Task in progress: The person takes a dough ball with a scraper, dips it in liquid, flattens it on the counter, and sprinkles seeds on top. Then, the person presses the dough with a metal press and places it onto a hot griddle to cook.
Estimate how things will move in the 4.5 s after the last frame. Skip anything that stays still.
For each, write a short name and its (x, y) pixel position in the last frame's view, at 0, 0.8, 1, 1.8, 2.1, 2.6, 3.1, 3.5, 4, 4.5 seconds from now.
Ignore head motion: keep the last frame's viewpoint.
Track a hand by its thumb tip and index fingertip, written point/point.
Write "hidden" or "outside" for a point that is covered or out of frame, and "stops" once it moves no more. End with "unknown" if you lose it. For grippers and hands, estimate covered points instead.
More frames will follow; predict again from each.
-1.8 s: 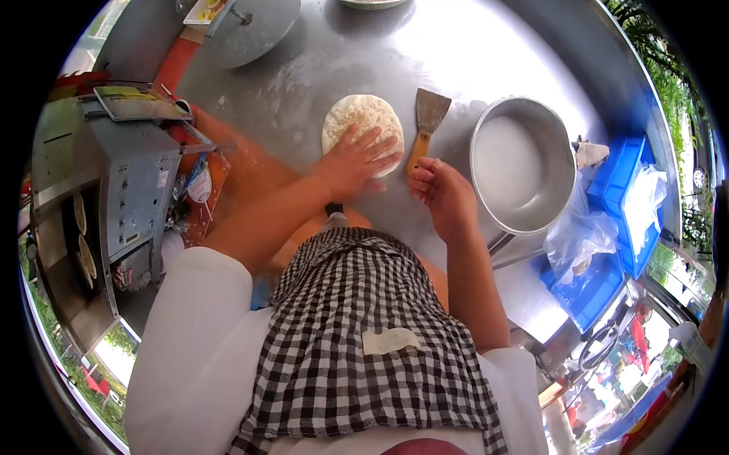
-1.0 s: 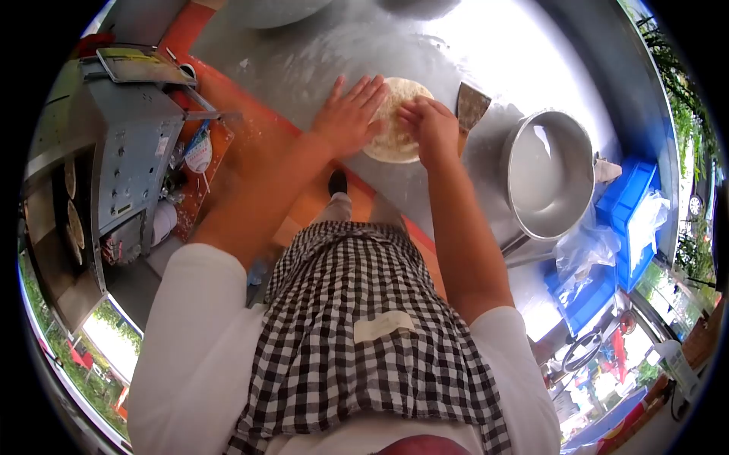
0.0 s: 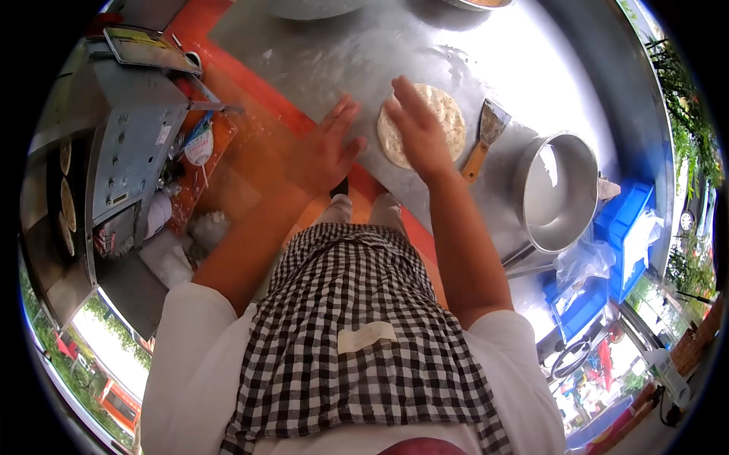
left hand: (359, 138)/(356, 104) (433, 202)/(447, 161) (436, 201)/(453, 163) (446, 152)/(462, 115) (426, 181)/(434, 136) (404, 192)/(422, 148) (378, 167)/(387, 128) (355, 170)/(353, 132) (350, 163)/(348, 128) (393, 163)/(398, 133)
right hand: (391, 100)/(399, 84) (482, 131)/(476, 125) (496, 129)/(492, 122) (499, 146)/(486, 140) (484, 141)/(467, 132) (527, 158)/(516, 147) (542, 185)/(543, 187) (457, 131)/(456, 123) (532, 184)/(542, 172) (543, 236)/(538, 235)

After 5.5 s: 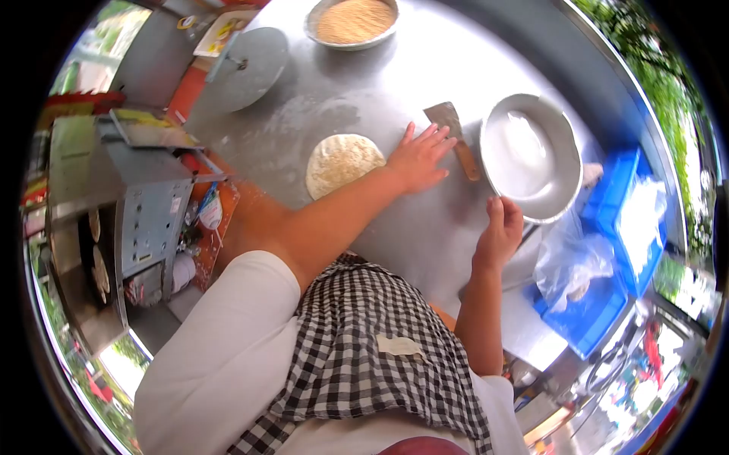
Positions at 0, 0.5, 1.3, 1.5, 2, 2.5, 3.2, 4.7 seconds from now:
round metal press with bar handle: (249, 68) (250, 68) (339, 170) (343, 179) stops
left hand: (444, 172)/(451, 140) (232, 49)/(218, 46) (333, 170)/(324, 162) (342, 183)/(334, 173) (324, 157)/(322, 131) (335, 161)/(328, 130) (334, 161)/(327, 131) (334, 174)/(328, 137)
right hand: (496, 200)/(498, 198) (449, 192)/(450, 189) (409, 173)/(411, 171) (414, 182)/(417, 178) (358, 168)/(364, 140) (351, 165)/(362, 136) (346, 159)/(358, 130) (356, 169)/(368, 138)

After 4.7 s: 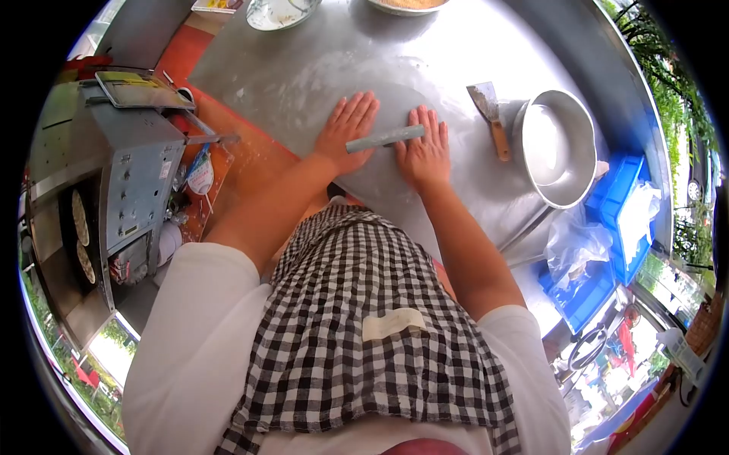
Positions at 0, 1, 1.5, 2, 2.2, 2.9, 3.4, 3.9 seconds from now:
left hand: (375, 138)/(375, 99) (380, 121)/(377, 87) (380, 118)/(379, 84) (380, 121)/(383, 87) (378, 129)/(381, 94) (375, 138)/(380, 102) (379, 142)/(380, 106) (366, 109)/(367, 95)
right hand: (400, 135)/(416, 106) (405, 134)/(418, 106) (404, 128)/(419, 101) (405, 125)/(419, 97) (402, 130)/(419, 102) (404, 133)/(420, 106) (402, 130)/(418, 104) (427, 137)/(442, 117)

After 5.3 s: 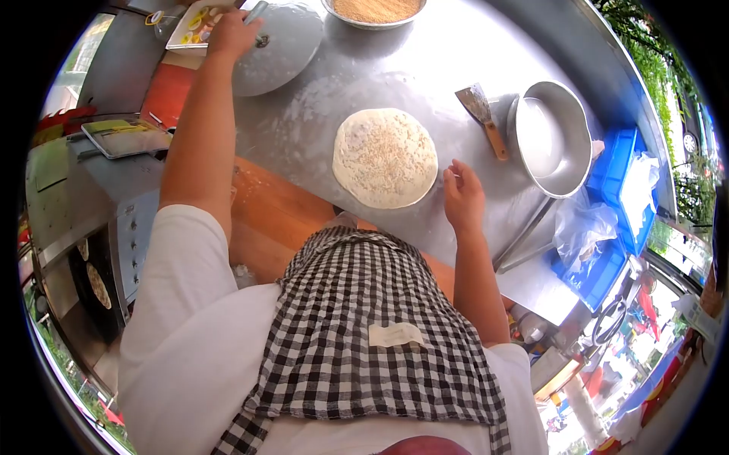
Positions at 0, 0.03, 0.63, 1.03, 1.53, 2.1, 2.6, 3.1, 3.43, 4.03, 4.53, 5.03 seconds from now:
round seeded raw dough: (385, 158) (385, 158) (381, 157) (380, 159) (382, 164) (338, 208) (297, 271) (196, 326) (161, 348) (100, 338) (93, 307) (98, 297)
left hand: (260, 19)/(245, 14) (260, 19)/(245, 14) (258, 79)/(243, 61) (272, 156)/(258, 138) (361, 168)/(355, 153) (343, 198)/(350, 185) (312, 262)/(307, 257) (195, 321)/(190, 314) (153, 346)/(149, 344) (91, 339)/(91, 338) (88, 316)/(84, 314) (91, 287)/(85, 284)
right hand: (447, 172)/(454, 162) (446, 171)/(453, 161) (418, 150)/(433, 147) (421, 148)/(427, 149) (406, 147)/(411, 151) (336, 259)/(348, 250) (319, 328)/(320, 313) (242, 365)/(237, 350) (203, 338)/(200, 324) (132, 285)/(131, 276) (125, 281)/(126, 271) (125, 275)/(126, 265)

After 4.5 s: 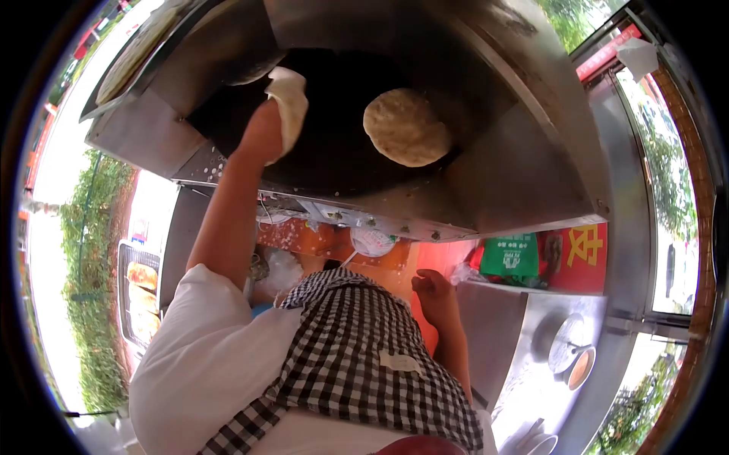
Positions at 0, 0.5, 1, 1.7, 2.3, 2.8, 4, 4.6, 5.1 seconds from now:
round seeded raw dough: (287, 110) (317, 137) (326, 138) (336, 136) (344, 136) (353, 134) (372, 134) (379, 130) (387, 129)
left hand: (282, 105)/(283, 90) (354, 141)/(357, 119) (355, 127)/(350, 99) (376, 151)/(377, 118) (379, 135)/(375, 104) (361, 166)/(359, 128) (347, 152)/(339, 112) (409, 194)/(417, 153) (361, 167)/(352, 124)
right hand: (413, 282)/(420, 275) (413, 271)/(420, 265) (419, 271)/(425, 264) (412, 266)/(418, 261) (411, 268)/(416, 263) (410, 264)/(416, 258) (405, 263)/(411, 257) (403, 262)/(407, 259) (409, 269)/(412, 265)

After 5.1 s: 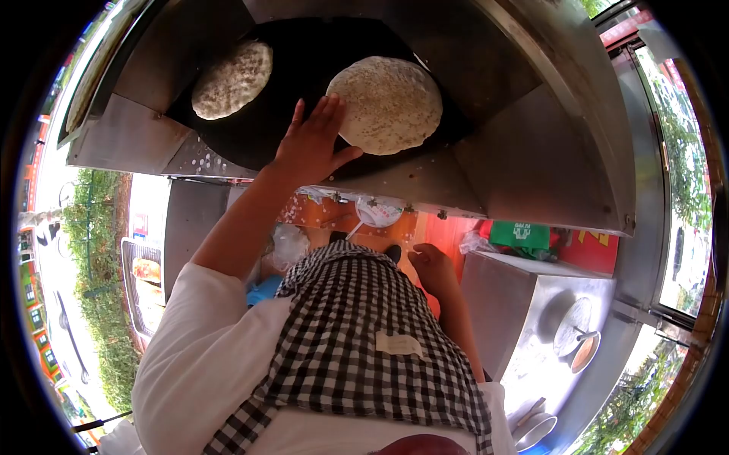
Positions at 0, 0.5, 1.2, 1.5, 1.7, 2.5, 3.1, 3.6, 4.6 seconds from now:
round seeded raw dough: (384, 105) (389, 102) (400, 100) (401, 90) stops
browned round flatbread: (232, 80) (232, 80) (232, 80) (232, 80) (232, 80) (232, 80) (247, 97) (287, 122) (329, 121)
browned round flatbread: (413, 75) (413, 75) (413, 75) (413, 75) (413, 75) (413, 75) (413, 75) (413, 75) (190, 85)
left hand: (355, 149)/(343, 101) (359, 133)/(348, 85) (391, 166)/(389, 118) (380, 159)/(373, 111) (361, 150)/(345, 105) (269, 148)/(249, 127) (282, 77)/(263, 62) (302, 115)/(295, 85) (267, 77)/(259, 62)
right hand: (412, 255)/(416, 249) (408, 254)/(414, 248) (414, 257)/(419, 251) (418, 257)/(424, 251) (422, 254)/(428, 249) (431, 259)/(437, 252) (402, 289)/(408, 287) (393, 282)/(401, 279) (399, 285)/(406, 282)

